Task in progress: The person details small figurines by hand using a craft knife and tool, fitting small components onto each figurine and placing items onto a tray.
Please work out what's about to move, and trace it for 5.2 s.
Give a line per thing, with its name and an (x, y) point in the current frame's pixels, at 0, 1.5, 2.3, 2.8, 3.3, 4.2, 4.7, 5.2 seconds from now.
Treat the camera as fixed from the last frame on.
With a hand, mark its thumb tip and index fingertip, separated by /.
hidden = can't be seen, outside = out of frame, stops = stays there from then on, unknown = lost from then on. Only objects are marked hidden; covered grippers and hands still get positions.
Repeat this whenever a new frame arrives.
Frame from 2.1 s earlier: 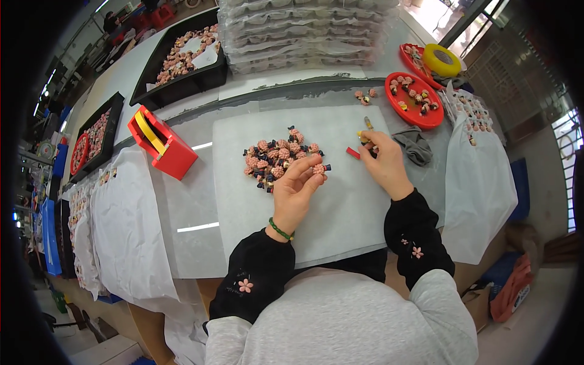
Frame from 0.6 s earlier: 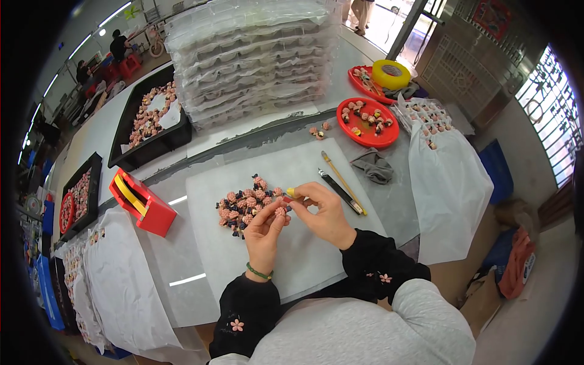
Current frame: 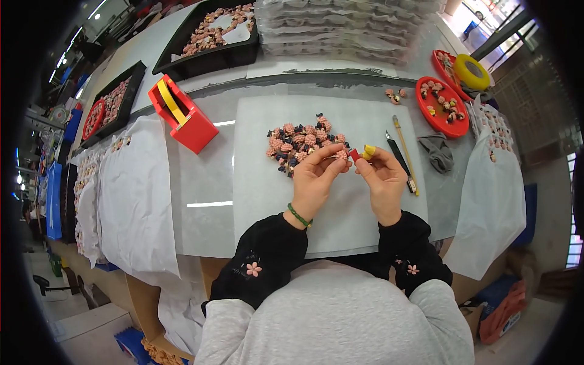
small pink and black figurine: (342, 156) (345, 165) (342, 163) (344, 165) (349, 163) stops
left hand: (342, 161)/(341, 144) (342, 171)/(343, 160) (340, 171)/(343, 160) (343, 171)/(344, 160) (348, 169)/(349, 159) (343, 171)/(354, 163) stops
right hand: (361, 163)/(367, 147) (353, 166)/(360, 158) (352, 163)/(358, 155) (355, 165)/(360, 158) (360, 159)/(365, 153) stops

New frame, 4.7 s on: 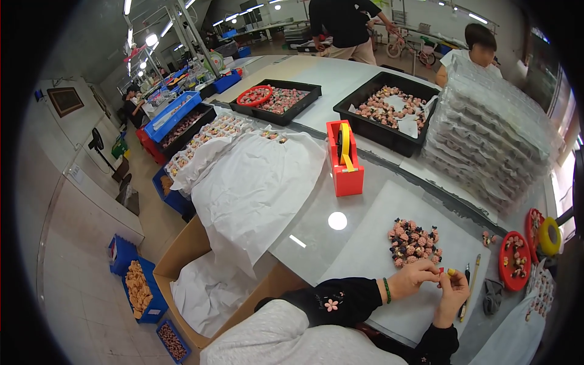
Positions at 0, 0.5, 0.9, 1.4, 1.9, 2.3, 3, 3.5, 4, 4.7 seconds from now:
left hand: (425, 277)/(438, 276) (426, 276)/(438, 275) (425, 277)/(436, 276) (425, 277)/(437, 276) (424, 278)/(438, 277) (426, 275)/(438, 273) (430, 274)/(438, 267) (432, 274)/(437, 267) (432, 273)/(437, 266) (430, 269)/(435, 261)

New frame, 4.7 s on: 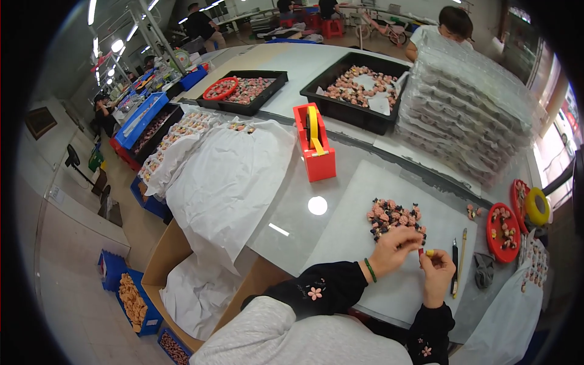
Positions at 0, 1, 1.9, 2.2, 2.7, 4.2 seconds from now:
small pink and black figurine: (419, 241) (401, 211) (423, 257) (425, 254) (418, 245) (419, 243)
small flat red piece: (421, 251) (433, 244) (435, 249) (435, 249) (435, 249) hidden
black craft knife: (454, 264) (454, 264) (459, 263) (460, 262) (449, 266) (463, 254)
left hand: (415, 244)/(419, 236) (402, 217)/(406, 206) (420, 261)/(427, 254) (422, 258)/(429, 251) (416, 246)/(423, 237) (414, 248)/(421, 233)
right hand: (425, 254)/(428, 253) (440, 246)/(449, 240) (453, 257)/(457, 249) (454, 255)/(460, 244) (445, 256)/(449, 245) (434, 252)/(440, 243)

